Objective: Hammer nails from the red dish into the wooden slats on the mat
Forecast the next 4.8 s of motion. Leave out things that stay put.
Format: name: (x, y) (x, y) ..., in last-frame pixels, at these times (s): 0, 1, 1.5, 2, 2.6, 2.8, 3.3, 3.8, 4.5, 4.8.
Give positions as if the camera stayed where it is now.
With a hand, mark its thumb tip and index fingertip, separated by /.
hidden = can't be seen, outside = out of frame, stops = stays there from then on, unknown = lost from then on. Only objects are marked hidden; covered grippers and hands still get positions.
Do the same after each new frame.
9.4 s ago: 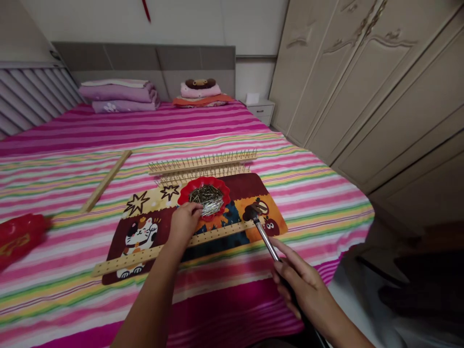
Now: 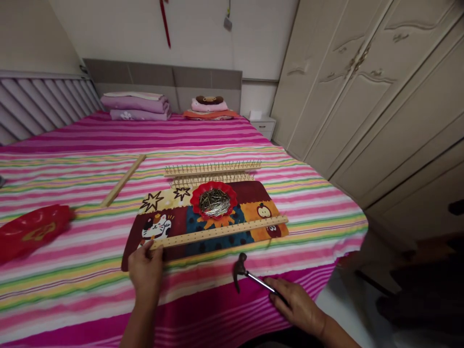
claw hammer with black grip: (262, 284) (261, 282) (261, 283) (259, 282) (260, 282) (261, 283) (261, 282) (262, 283) (258, 244) (276, 251)
right hand: (273, 294)/(260, 281) (272, 293)/(259, 279) (272, 292)/(259, 279) (273, 293)/(260, 281) (272, 294)/(261, 280) (272, 294)/(261, 281) (273, 293)/(262, 281) (274, 295)/(262, 288) (258, 243)/(250, 229) (277, 250)/(267, 234)

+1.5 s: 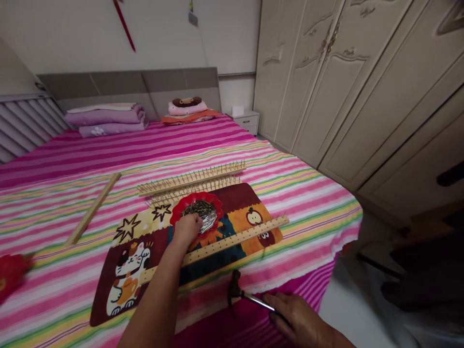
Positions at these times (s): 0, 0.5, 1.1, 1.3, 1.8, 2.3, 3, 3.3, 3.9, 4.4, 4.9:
claw hammer with black grip: (260, 304) (258, 303) (259, 302) (260, 303) (260, 302) (261, 305) (247, 266) (267, 273) (287, 279) (283, 283) (285, 288)
left hand: (200, 222)/(201, 225) (197, 228)/(193, 224) (208, 247)/(208, 240) (215, 242)/(213, 238) (218, 238)/(218, 234) (219, 240)/(222, 239) (219, 241)/(223, 243) (215, 240)/(218, 235) (206, 221)/(207, 224) (206, 223)/(202, 223) (214, 243)/(210, 242)
right hand: (272, 313)/(258, 299) (274, 314)/(259, 301) (273, 314)/(260, 299) (273, 314)/(260, 300) (274, 314)/(260, 300) (275, 319)/(261, 311) (246, 266)/(237, 247) (267, 274)/(257, 251) (289, 283)/(278, 260) (286, 290)/(276, 264) (287, 293)/(276, 265)

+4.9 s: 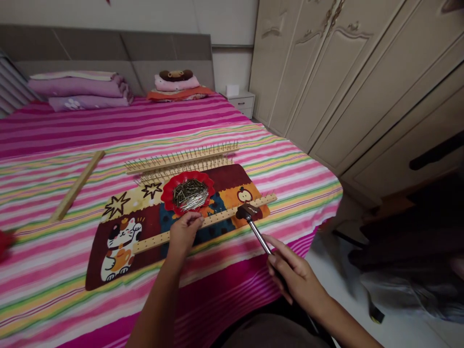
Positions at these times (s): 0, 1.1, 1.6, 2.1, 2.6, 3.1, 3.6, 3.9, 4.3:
claw hammer with black grip: (268, 251) (227, 240) (248, 264) (248, 271) (248, 272) (247, 273) (247, 273) (247, 276) (228, 237)
left hand: (204, 217)/(201, 217) (201, 220)/(203, 222) (193, 214)/(196, 213) (197, 202)/(200, 203) (188, 200)/(186, 200) (184, 216)/(179, 216) (196, 218)/(193, 220) (196, 221)/(196, 222) (195, 222)/(197, 223)
right hand: (269, 254)/(261, 235) (228, 243)/(217, 227) (256, 274)/(240, 256) (256, 281)/(241, 266) (255, 281)/(241, 266) (255, 282)/(241, 269) (255, 283)/(241, 270) (256, 284)/(241, 269) (228, 238)/(218, 224)

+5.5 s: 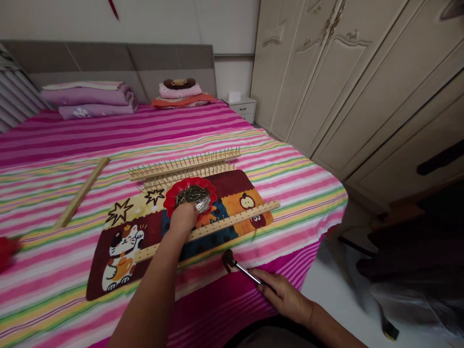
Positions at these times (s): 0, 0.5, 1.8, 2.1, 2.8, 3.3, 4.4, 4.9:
claw hammer with black grip: (253, 277) (252, 280) (253, 281) (247, 269) (223, 252) (241, 274) (246, 283) (247, 283)
left hand: (194, 211)/(195, 214) (189, 216)/(186, 214) (191, 229)/(191, 226) (192, 230)/(193, 232) (192, 231)/(194, 234) (186, 230)/(188, 225) (180, 218)/(177, 217) (169, 241)/(170, 235)
right hand: (259, 285)/(245, 271) (258, 287)/(245, 272) (259, 288)/(245, 273) (249, 271)/(237, 256) (223, 249)/(213, 234) (252, 284)/(235, 268) (256, 291)/(241, 279) (256, 292)/(241, 280)

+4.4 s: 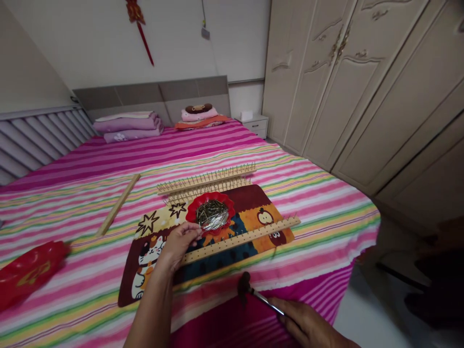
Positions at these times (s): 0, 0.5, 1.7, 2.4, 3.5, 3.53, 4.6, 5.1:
claw hammer with black grip: (270, 304) (271, 305) (265, 293) (253, 295) (272, 305) stops
left hand: (204, 230)/(201, 229) (194, 252)/(193, 246) (205, 248)/(206, 250) (204, 249)/(206, 247) (208, 222)/(203, 222) (206, 224)/(201, 223) (197, 246)/(196, 244) (198, 246)/(199, 246)
right hand: (281, 315)/(263, 299) (281, 317)/(264, 301) (269, 299)/(254, 281) (260, 299)/(243, 283) (282, 315)/(266, 302) stops

